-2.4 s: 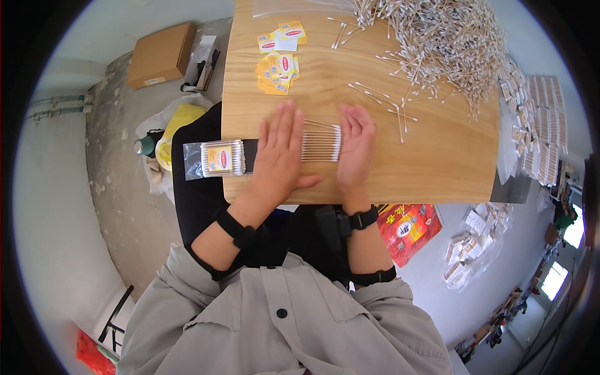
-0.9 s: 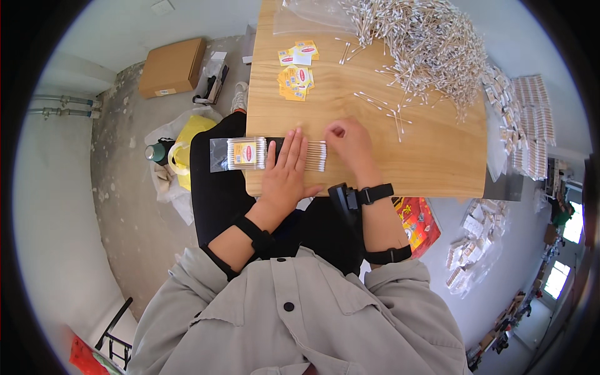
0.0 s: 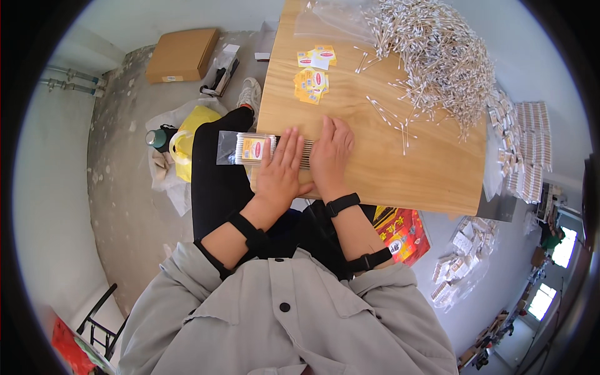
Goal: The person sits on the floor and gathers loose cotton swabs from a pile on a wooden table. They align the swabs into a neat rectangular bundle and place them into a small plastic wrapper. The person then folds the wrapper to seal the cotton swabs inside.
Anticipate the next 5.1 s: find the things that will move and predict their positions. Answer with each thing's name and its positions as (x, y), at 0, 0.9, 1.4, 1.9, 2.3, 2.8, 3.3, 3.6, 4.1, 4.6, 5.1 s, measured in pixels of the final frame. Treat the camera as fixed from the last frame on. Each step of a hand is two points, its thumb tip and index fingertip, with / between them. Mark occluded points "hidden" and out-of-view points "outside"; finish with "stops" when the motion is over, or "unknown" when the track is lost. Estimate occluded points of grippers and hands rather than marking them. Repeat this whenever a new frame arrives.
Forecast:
clear plastic swab packet with yellow label: (249, 149) (249, 149) (249, 149) (237, 151) (241, 150) (250, 150) (254, 151) (254, 152) (258, 150) stops
row of cotton swabs: (306, 154) (304, 153) (298, 153) (295, 152) (295, 153) (288, 153) (284, 153) (280, 153) (292, 153) (293, 153) (285, 151)
left hand: (312, 183)/(298, 138) (316, 190)/(304, 141) (290, 180)/(281, 135) (219, 129)/(225, 137) (221, 129)/(230, 136) (230, 131)/(240, 140) (233, 133)/(241, 142) (234, 132)/(241, 141) (235, 128)/(245, 140) (238, 129)/(248, 141) (242, 131)/(250, 143)
right hand: (324, 135)/(328, 117) (319, 132)/(324, 117) (316, 131)/(322, 116) (312, 131)/(319, 118) (314, 130)/(320, 117) (309, 130)/(314, 115) (303, 131)/(307, 113) (296, 130)/(299, 112) (326, 138)/(329, 124) (312, 143)/(316, 125) (301, 136)/(307, 122)

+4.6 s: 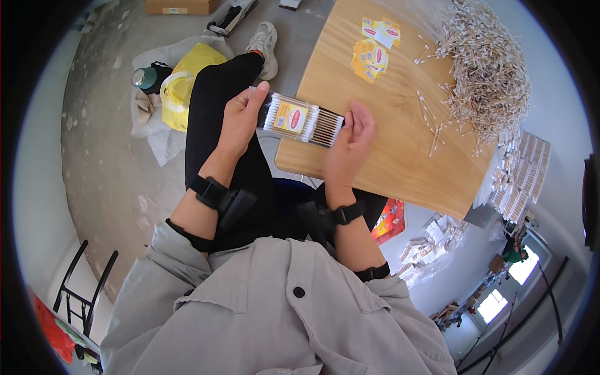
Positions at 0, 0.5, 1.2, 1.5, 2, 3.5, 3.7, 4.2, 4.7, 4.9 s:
clear plastic swab packet with yellow label: (288, 116) (289, 117) (289, 116) (287, 114) (288, 114) (285, 114) (286, 114) (282, 111) (268, 105) (266, 105)
row of cotton swabs: (324, 128) (322, 125) (307, 123) hidden hidden hidden hidden hidden hidden hidden
left hand: (265, 84)/(272, 101) (269, 88)/(274, 104) (268, 84)/(277, 100) (272, 92)/(275, 108) (264, 84)/(272, 101) (283, 121)/(275, 112) (286, 110)/(281, 104) (284, 112)/(283, 108) (284, 119)/(284, 109) (279, 115)/(280, 107)
right hand: (350, 122)/(359, 104) (348, 116)/(353, 99) (354, 113)/(350, 92) (334, 107)/(330, 87) (350, 93)/(341, 72) (346, 106)/(332, 85) (344, 99)/(331, 77) (323, 98)/(316, 74) (297, 100)/(293, 70) (298, 99)/(294, 69)

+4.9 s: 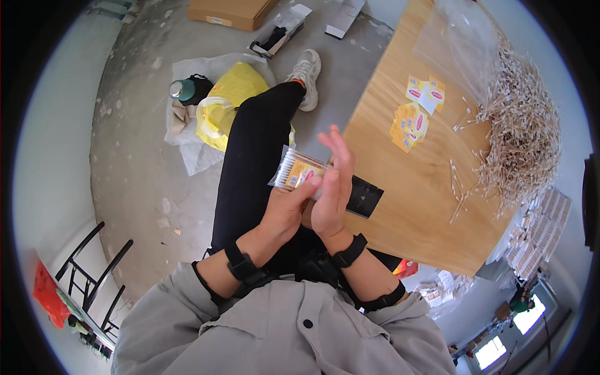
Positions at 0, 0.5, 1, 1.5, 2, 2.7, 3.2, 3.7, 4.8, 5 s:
clear plastic swab packet with yellow label: (300, 172) (302, 173) (244, 171) (272, 215) (294, 237) (326, 230) (334, 212) (345, 208) (399, 236) (396, 237)
left hand: (312, 174)/(314, 161) (316, 176)/(317, 164) (259, 178)/(258, 155) (280, 223)/(295, 201) (297, 236)/(313, 213) (331, 231)/(341, 208) (338, 207)/(346, 190) (343, 200)/(352, 184) (388, 235)/(397, 228) (385, 235)/(392, 230)
right hand: (331, 172)/(333, 132) (324, 170)/(333, 127) (282, 166)/(270, 118) (305, 235)/(312, 225) (329, 248)/(336, 248) (362, 241)/(369, 239) (361, 244)/(374, 246) (360, 241)/(366, 234) (405, 245)/(413, 241) (402, 244)/(406, 242)

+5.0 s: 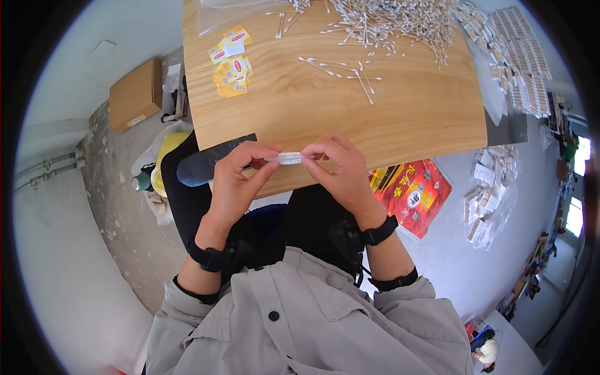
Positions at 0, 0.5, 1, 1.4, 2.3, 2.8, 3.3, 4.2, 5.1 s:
clear plastic swab packet with yellow label: (290, 158) (287, 162) (285, 166) (284, 169) (278, 170) (277, 171) (280, 162) (287, 159) (272, 169)
left hand: (275, 165)/(276, 156) (272, 167)/(274, 160) (281, 172)/(280, 168) (281, 172)/(281, 168) (272, 168)/(271, 165) (264, 162)/(274, 163) (280, 171)/(275, 159) (277, 164)/(274, 157) (267, 173)/(266, 164)
right hand: (307, 160)/(307, 154) (301, 163)/(303, 157) (294, 167)/(294, 164) (295, 168)/(293, 165) (284, 166)/(281, 168) (290, 154)/(278, 159) (296, 141)/(281, 152) (296, 144)/(287, 147) (278, 165)/(276, 162)

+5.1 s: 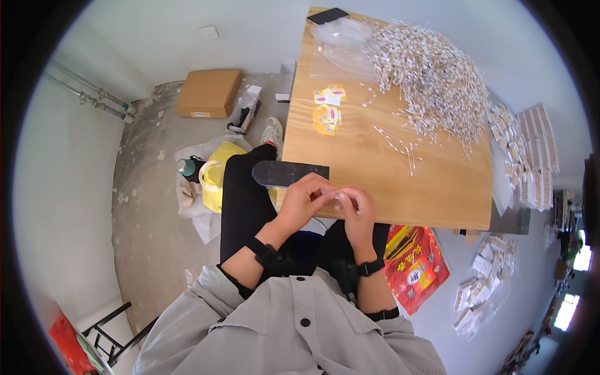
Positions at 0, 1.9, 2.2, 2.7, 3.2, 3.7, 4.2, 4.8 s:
clear plastic swab packet with yellow label: (336, 196) (330, 198) (325, 197) (323, 197) (321, 198) (350, 201) (351, 226) (346, 223)
left hand: (332, 197)/(333, 190) (325, 203)/(327, 192) (324, 202)/(325, 193) (321, 203)/(322, 194) (322, 203)/(321, 198) (346, 220)/(336, 188) (362, 236)/(364, 221) (359, 233)/(358, 216)
right hand: (341, 195)/(340, 192) (336, 202)/(338, 198) (337, 203)/(336, 199) (329, 201)/(333, 198) (329, 203)/(330, 198) (363, 207)/(358, 187) (353, 222)/(338, 203) (352, 220)/(333, 203)

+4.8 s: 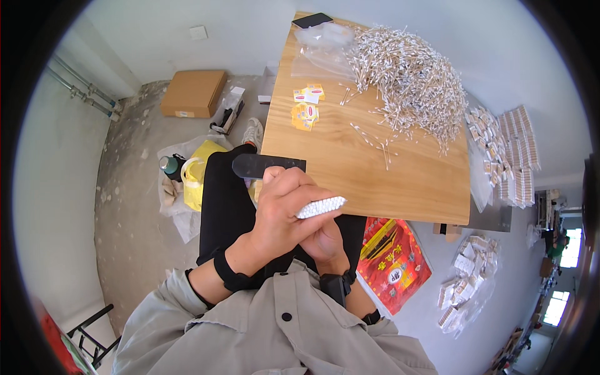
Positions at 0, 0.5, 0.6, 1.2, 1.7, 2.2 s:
clear plastic swab packet with yellow label: (321, 207) (335, 215) (335, 213) (316, 182) (309, 187) (310, 190)
left hand: (333, 215)/(331, 195) (335, 227)/(334, 208) (336, 224)/(335, 205) (297, 193)/(299, 165) (306, 193)/(308, 182) (293, 199)/(295, 178)
right hand: (327, 206)/(308, 190) (335, 207)/(322, 196) (330, 207)/(320, 196) (331, 190)/(332, 178) (314, 191)/(314, 183) (314, 198)/(319, 189)

